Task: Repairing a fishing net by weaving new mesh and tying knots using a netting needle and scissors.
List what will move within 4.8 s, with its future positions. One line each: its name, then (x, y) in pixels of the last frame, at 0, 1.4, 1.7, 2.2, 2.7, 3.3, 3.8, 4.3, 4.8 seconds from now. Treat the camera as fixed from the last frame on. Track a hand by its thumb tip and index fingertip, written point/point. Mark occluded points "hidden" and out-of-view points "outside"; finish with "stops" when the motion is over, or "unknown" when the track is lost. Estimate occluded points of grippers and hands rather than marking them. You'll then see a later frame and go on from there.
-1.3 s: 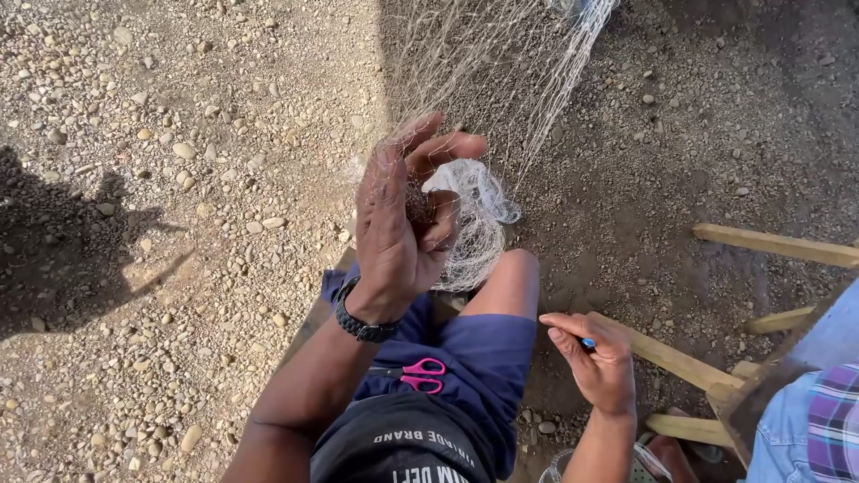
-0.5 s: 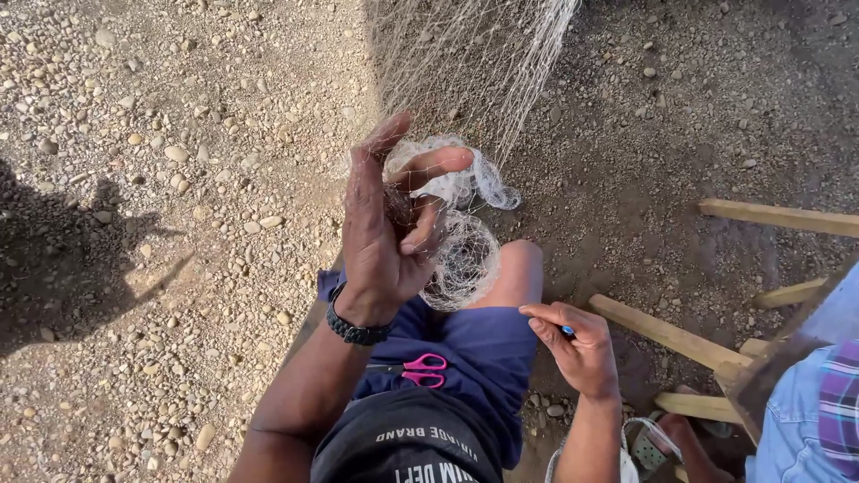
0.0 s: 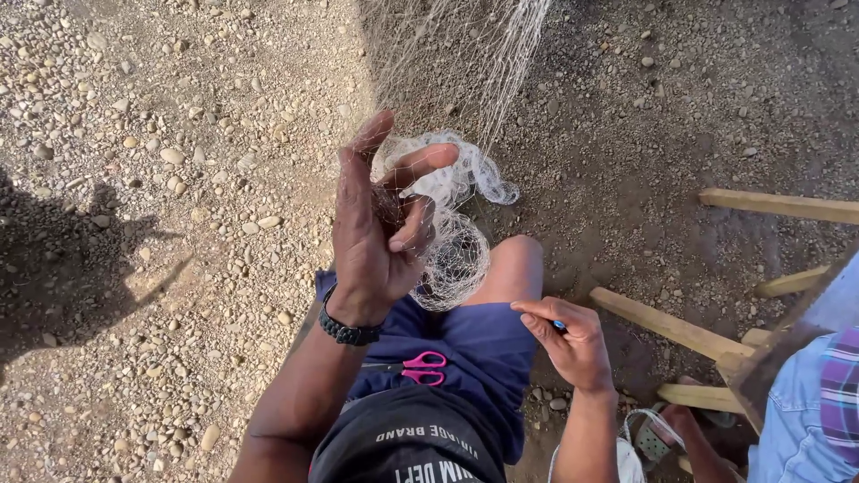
white fishing net: (429, 199) (439, 241) (434, 245) (442, 241) (435, 238) (446, 219) (439, 236) (432, 321) (465, 366)
blue netting needle: (558, 326) (518, 230) (513, 281) (521, 324) (501, 329) (480, 302) (473, 291) (577, 323) (589, 411)
left hand: (345, 155)/(389, 118) (368, 160)/(426, 99) (373, 153)/(441, 114) (393, 138)/(455, 141) (399, 143)/(449, 147) (326, 234)/(321, 204) (363, 239)/(393, 247) (411, 354)/(454, 334) (443, 364)/(479, 377)
right hand: (523, 320)/(516, 307) (504, 249)/(475, 188) (464, 288)/(463, 269) (481, 307)/(481, 299) (463, 314)/(463, 298) (458, 272)/(460, 258) (443, 272)/(457, 248) (552, 310)/(540, 273) (545, 396)/(528, 377)

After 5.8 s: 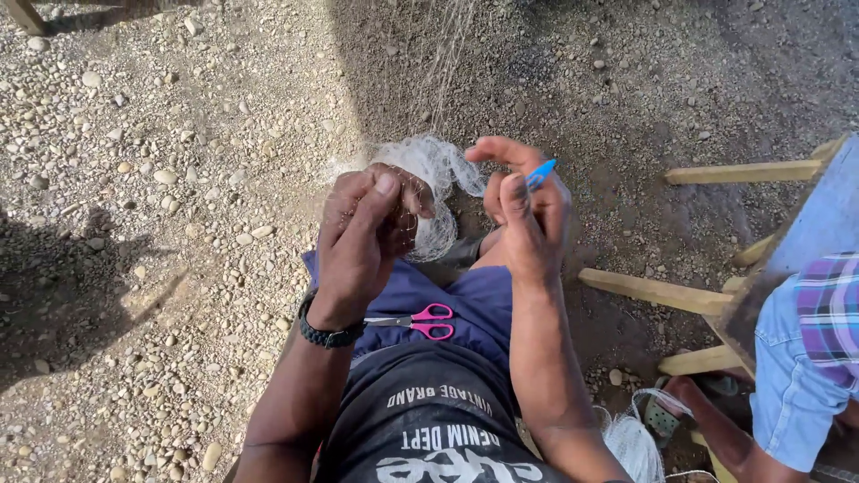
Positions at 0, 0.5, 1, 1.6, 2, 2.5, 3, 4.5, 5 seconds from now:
white fishing net: (419, 181) (428, 176) (427, 171) (416, 163) (417, 164) (407, 155) (416, 158) (433, 157) (419, 150)
blue netting needle: (536, 178) (516, 181) (488, 186) (472, 178) (462, 194) (533, 199) (551, 281) (459, 359) (503, 111)
left hand: (390, 180)/(414, 208) (368, 134)/(402, 109) (408, 93)/(434, 66) (394, 47)/(421, 52) (409, 74)/(413, 74) (384, 68)/(392, 71) (404, 87)/(419, 93) (461, 149)/(437, 117) (367, 78)/(442, 119)
right hand: (520, 173)/(485, 146) (473, 157)/(465, 156) (458, 168)/(457, 164) (449, 160)/(452, 154) (439, 176)/(445, 169) (505, 185)/(517, 160) (519, 264)/(505, 248) (423, 374)/(401, 312) (523, 101)/(506, 103)

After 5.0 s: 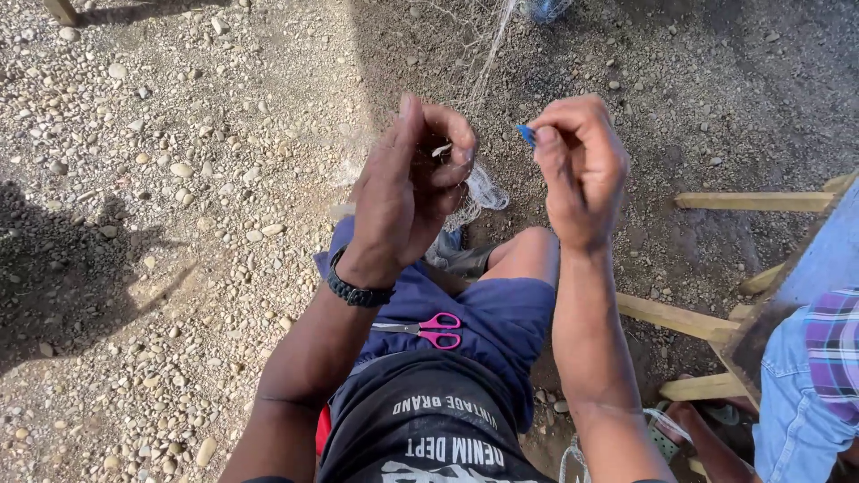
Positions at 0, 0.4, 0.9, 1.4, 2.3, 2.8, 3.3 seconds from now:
white fishing net: (450, 168) (441, 153) (444, 157) (434, 150) (436, 152) (464, 170) (451, 166)
blue netting needle: (529, 134) (502, 142) (706, 215) (665, 100) (668, 248) (574, 366) (551, 223)
left hand: (406, 96)/(473, 139) (429, 104)/(484, 154) (423, 121)/(477, 136) (468, 137)/(466, 125) (460, 131)/(466, 120) (496, 179)/(495, 164) (436, 141)/(462, 141)
right hand: (550, 126)/(532, 127) (516, 142)/(511, 131) (766, 274)/(753, 226) (608, 140)/(610, 83) (602, 225)/(595, 210) (533, 321)/(513, 300) (581, 213)/(535, 186)

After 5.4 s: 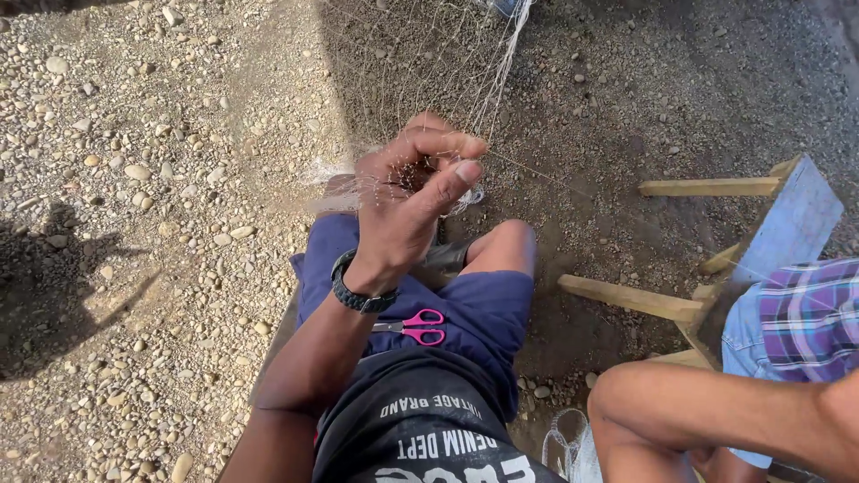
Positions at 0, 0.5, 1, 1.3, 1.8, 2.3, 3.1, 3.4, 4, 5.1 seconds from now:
white fishing net: (429, 161) (445, 172) (446, 183) (441, 177) (446, 179) (449, 180) (431, 177) (436, 177) (452, 183) (446, 178)
blue netting needle: hidden (795, 359) (791, 337) (783, 322) (600, 277) (542, 232) (441, 257) (466, 274) (528, 291) (487, 148)
left hand: (472, 169)/(475, 150) (506, 173)/(510, 162) (458, 156)/(472, 136) (460, 170)/(470, 132) (471, 175)/(474, 148) (469, 157)/(475, 150) (412, 146)/(424, 140) (443, 140)/(437, 130) (444, 140)/(453, 140) (467, 157)/(468, 153)

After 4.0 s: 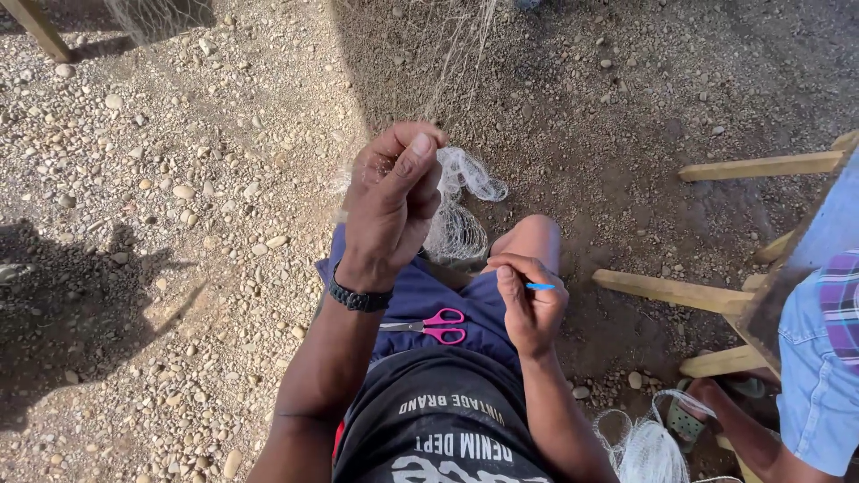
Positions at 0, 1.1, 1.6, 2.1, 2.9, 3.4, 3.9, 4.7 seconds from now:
white fishing net: (443, 181) (438, 177) (439, 178) (435, 186) (441, 181) (427, 186) stops
blue netting needle: (537, 286) (469, 144) (712, 259) (605, 326) (447, 424) (550, 95) (481, 142) (454, 159)
left hand: (430, 140)/(441, 139) (456, 154)/(459, 151) (429, 148)/(436, 128) (429, 160)/(437, 143) (455, 187)/(449, 169) (439, 169)/(446, 166) (441, 174)/(449, 169) (456, 176)/(464, 172)
right hand: (505, 263)/(492, 263) (477, 167)/(475, 117) (789, 328)/(759, 262) (797, 245)/(772, 214) (423, 401)/(388, 369) (567, 112)/(562, 72) (497, 141)/(495, 126) (484, 192)/(473, 139)

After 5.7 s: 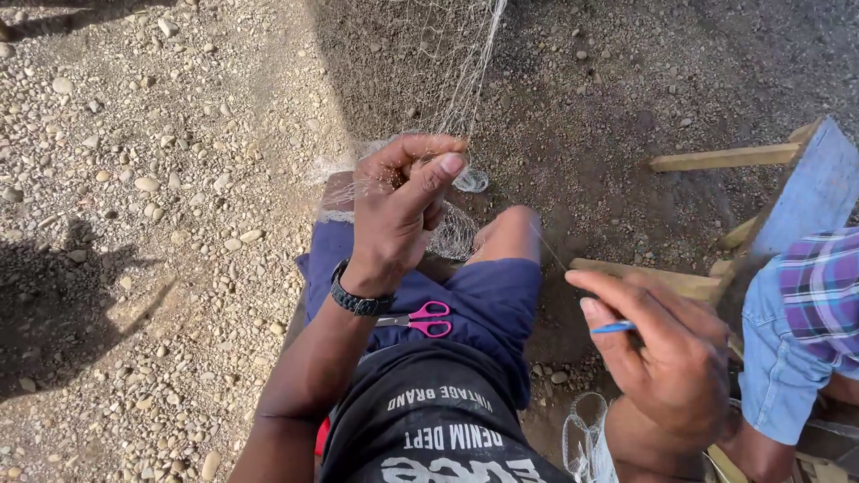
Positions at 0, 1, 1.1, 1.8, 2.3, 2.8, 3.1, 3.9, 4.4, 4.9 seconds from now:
white fishing net: (429, 181) (445, 173) (432, 164) (413, 191) (444, 184) (449, 193) (488, 188) (487, 176) (472, 183) (474, 184)
blue netting needle: (615, 327) (345, 326) (383, 336) hidden hidden hidden hidden hidden hidden hidden
pink-handled scissors: (416, 321) (416, 321) (416, 321) (435, 315) (440, 314) (525, 301) (537, 248) (553, 215) (537, 230) (549, 213)
left hand: (455, 157)/(459, 148) (437, 164)/(458, 145) (419, 149)/(450, 134) (404, 142)/(441, 121) (435, 135)/(476, 116) (484, 187)/(509, 160) (517, 200)/(533, 173) (519, 193)/(531, 167) (504, 201)/(518, 174) (501, 202)/(517, 172)
right hand: (593, 300)/(574, 276) (384, 374)/(377, 298) (430, 368)/(415, 312) (433, 317)/(418, 301) (466, 321)/(439, 314) (510, 317)/(522, 275) (474, 271)/(521, 222) (489, 232)/(531, 180) (482, 258)/(506, 195) (496, 227)/(526, 179)

